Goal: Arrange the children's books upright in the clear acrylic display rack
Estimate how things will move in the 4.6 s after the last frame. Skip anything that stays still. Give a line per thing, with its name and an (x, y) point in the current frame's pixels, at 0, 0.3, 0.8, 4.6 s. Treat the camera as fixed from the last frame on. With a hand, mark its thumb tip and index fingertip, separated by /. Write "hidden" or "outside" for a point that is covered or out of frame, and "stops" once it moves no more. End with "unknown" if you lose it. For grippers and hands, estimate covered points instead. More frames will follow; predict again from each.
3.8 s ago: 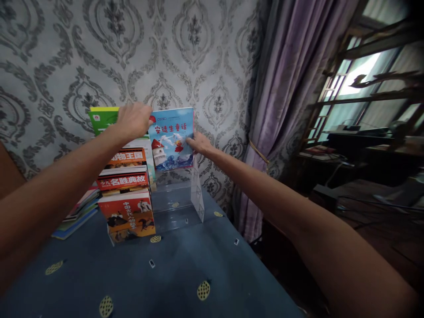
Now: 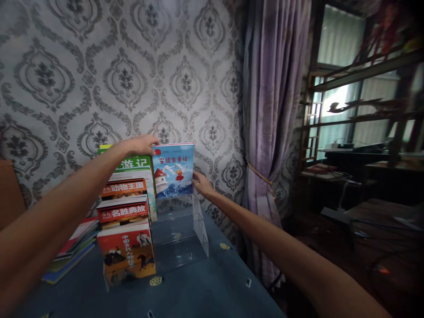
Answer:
left hand: (154, 154)/(159, 149) (155, 155)/(157, 150) (158, 153)/(159, 148) outside
right hand: (190, 179)/(185, 174) (188, 173)/(187, 168) (190, 163)/(189, 162) unknown

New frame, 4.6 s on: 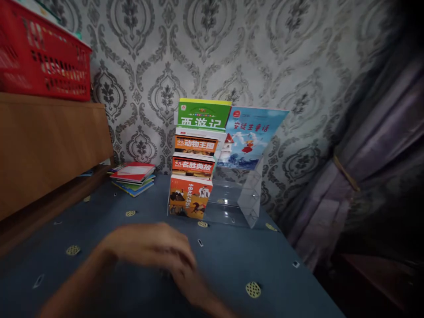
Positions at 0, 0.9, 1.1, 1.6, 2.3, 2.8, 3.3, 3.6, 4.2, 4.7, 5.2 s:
red hidden-picture puzzle book: (134, 170) (134, 172) (131, 173) (122, 199) (140, 269) (141, 269) (149, 278) (150, 276) (152, 281) (151, 286) (150, 281)
left hand: (180, 267)/(192, 273) (129, 181)/(138, 177) (128, 184)/(135, 180) (124, 216)/(130, 215) (162, 257)/(169, 244) (142, 224)/(147, 215) (128, 246)/(128, 248) (124, 249)/(129, 246) (126, 248)/(138, 240) (158, 288)/(162, 259) outside/(172, 285)

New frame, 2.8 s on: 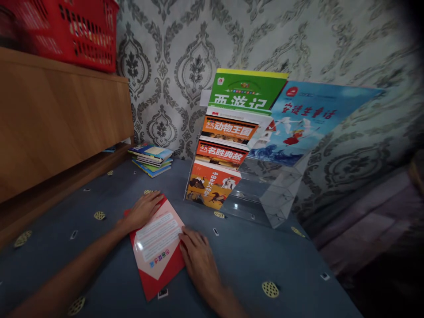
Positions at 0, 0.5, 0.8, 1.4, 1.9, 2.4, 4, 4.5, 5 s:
red hidden-picture puzzle book: (157, 242) (165, 254) (167, 251) (168, 257) (166, 263) (167, 261) (214, 299) (217, 295) (217, 295)
left hand: (160, 203)/(164, 196) (147, 221)/(147, 222) (143, 223)/(147, 221) (145, 222)/(155, 217) (173, 263)/(178, 238) (177, 313)/(186, 264) (177, 237)/(172, 238) (179, 250)/(189, 240) (182, 248)/(188, 236)
right hand: (183, 243)/(175, 235) (173, 240)/(166, 227) (144, 246)/(157, 222) (181, 266)/(191, 237) (181, 271)/(191, 240) (186, 293)/(191, 256) (231, 266)/(241, 281) (165, 251)/(176, 223) (212, 247)/(220, 229)

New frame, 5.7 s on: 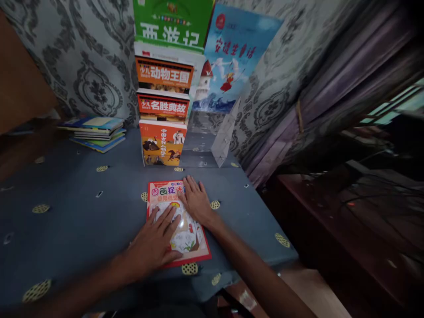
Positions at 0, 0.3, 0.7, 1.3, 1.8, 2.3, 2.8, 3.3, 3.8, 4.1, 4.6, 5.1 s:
red hidden-picture puzzle book: (176, 220) (176, 220) (176, 220) (175, 222) (157, 219) (159, 220) (157, 217) stops
left hand: (182, 254)/(182, 219) (180, 251)/(180, 220) (155, 217)/(150, 199) (154, 218)/(151, 201) (146, 200)/(153, 190) (146, 200)/(153, 196) (149, 200)/(156, 195) (177, 197)/(183, 191) (180, 213)/(191, 210) (176, 222)/(187, 220) (171, 220)/(183, 221) (169, 219)/(181, 220)
right hand: (178, 191)/(182, 179) (179, 209)/(182, 193) (185, 235)/(184, 214) (193, 225)/(190, 206) (176, 210)/(168, 204) (156, 191)/(147, 179) (180, 191)/(171, 186) (193, 187)/(184, 186) (192, 186)/(184, 185) (191, 192)/(183, 189) (190, 239)/(180, 221) (180, 276)/(162, 266)

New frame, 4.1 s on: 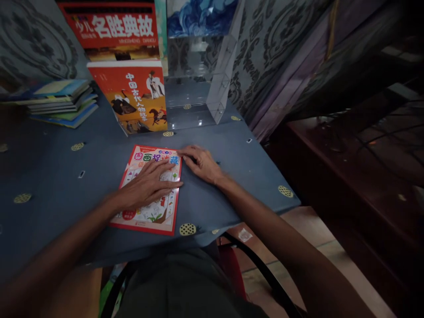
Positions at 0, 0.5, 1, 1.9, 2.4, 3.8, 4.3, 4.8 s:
red hidden-picture puzzle book: (149, 187) (149, 187) (149, 187) (149, 187) (149, 187) (146, 189) (151, 182) (151, 162)
left hand: (169, 190)/(182, 186) (164, 189)/(178, 188) (162, 188)/(176, 188) (148, 168)/(164, 168) (165, 178)/(172, 163) unknown
right hand: (183, 157)/(173, 155) (185, 205)/(172, 189) (177, 239)/(156, 235) (140, 258)/(130, 240) (149, 262)/(139, 241) (167, 168)/(165, 153) (170, 156)/(174, 139) (168, 180)/(154, 176)

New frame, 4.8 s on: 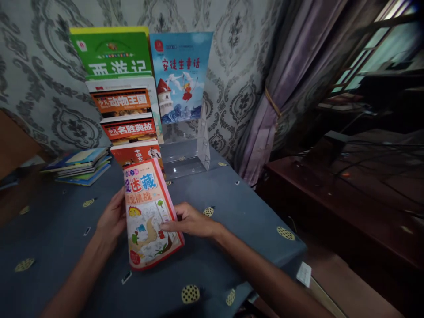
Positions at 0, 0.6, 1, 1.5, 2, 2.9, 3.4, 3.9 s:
red hidden-picture puzzle book: (150, 214) (169, 200) (165, 213) (177, 236) stops
left hand: (130, 190)/(133, 187) (150, 202)/(155, 203) (148, 214)/(154, 209) (155, 235)/(168, 227) (157, 234)/(169, 226) (152, 231)/(172, 223) (181, 233)/(204, 231) (171, 264)/(203, 279)
right hand: (162, 230)/(152, 226) (191, 208)/(179, 211) (195, 205)/(182, 200) (201, 221)/(186, 219) (158, 209)/(155, 198) (201, 205)/(193, 193) (200, 206)/(195, 194) (195, 213)/(194, 194)

